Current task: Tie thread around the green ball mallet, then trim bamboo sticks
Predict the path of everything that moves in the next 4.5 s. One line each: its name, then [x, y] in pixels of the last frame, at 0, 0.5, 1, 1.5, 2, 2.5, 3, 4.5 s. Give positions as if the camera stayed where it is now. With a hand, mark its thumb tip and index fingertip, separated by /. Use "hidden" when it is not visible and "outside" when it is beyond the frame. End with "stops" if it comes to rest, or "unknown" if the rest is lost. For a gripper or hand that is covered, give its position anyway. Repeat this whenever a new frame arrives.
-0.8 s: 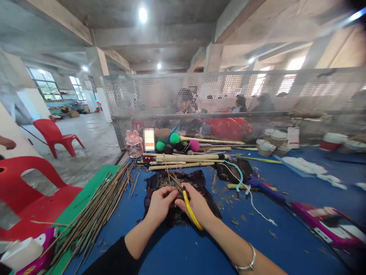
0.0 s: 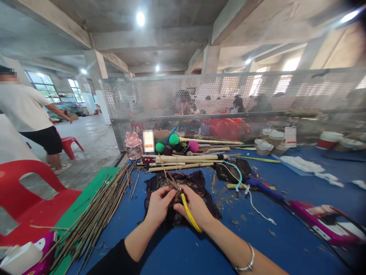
left hand: [177, 190]/[177, 192] [174, 188]/[173, 186] [176, 191]/[177, 189] [174, 189]/[176, 188] [176, 189]/[174, 186] [175, 189]/[175, 187] [174, 187]/[172, 189] [173, 187]/[171, 188]

